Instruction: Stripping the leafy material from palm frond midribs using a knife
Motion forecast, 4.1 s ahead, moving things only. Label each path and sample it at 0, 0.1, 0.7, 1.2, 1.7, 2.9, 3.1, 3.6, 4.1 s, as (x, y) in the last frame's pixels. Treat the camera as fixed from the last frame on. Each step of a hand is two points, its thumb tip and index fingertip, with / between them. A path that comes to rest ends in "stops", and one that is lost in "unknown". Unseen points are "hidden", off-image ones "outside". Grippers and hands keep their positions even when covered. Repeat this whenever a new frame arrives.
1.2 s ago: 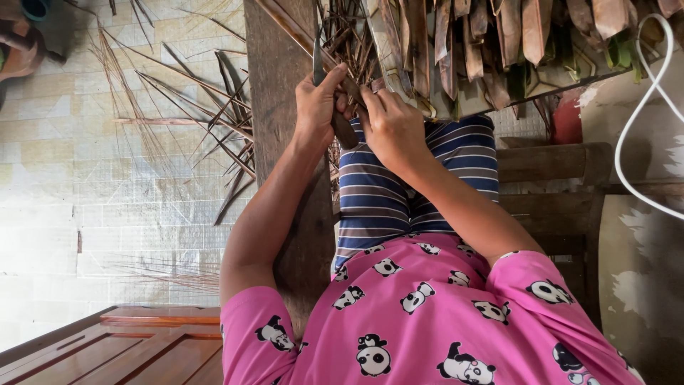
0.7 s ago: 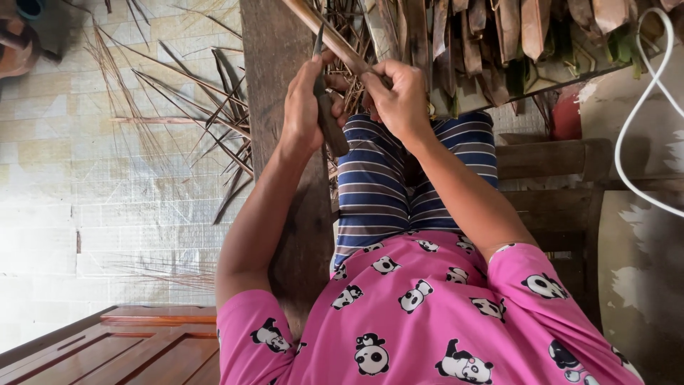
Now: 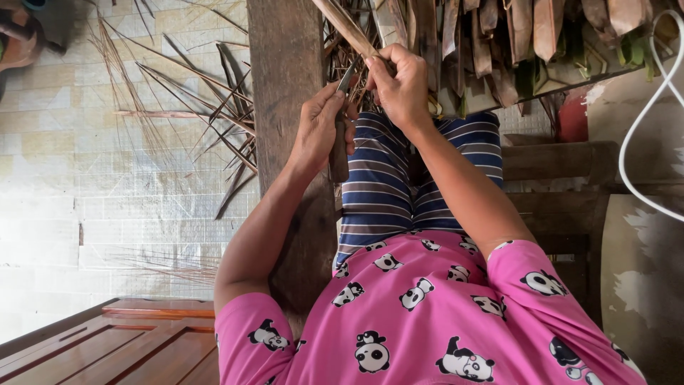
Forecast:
knife with dark handle: (339, 118) (339, 119) (339, 120) (335, 118) (327, 120) (276, 99) (264, 96) (226, 90) (184, 78)
dried palm leaflet with midrib: (346, 28) (346, 29) (348, 30) (346, 31) (315, 44) (286, 67) (287, 73) (287, 95) (291, 103)
left hand: (342, 93)/(360, 80) (343, 93)/(356, 98) (343, 95)/(360, 94) (341, 92)/(354, 89) (333, 88)/(340, 76) (278, 73)/(278, 60) (265, 71)/(267, 57) (227, 64)/(225, 54) (185, 56)/(187, 50)
right hand: (369, 57)/(368, 72) (368, 58)/(367, 72) (369, 58)/(369, 72) (368, 63)/(371, 75) (354, 94)/(358, 100) (366, 149)/(368, 151) (380, 163)/(383, 165) (421, 195)/(420, 188) (462, 208)/(467, 207)

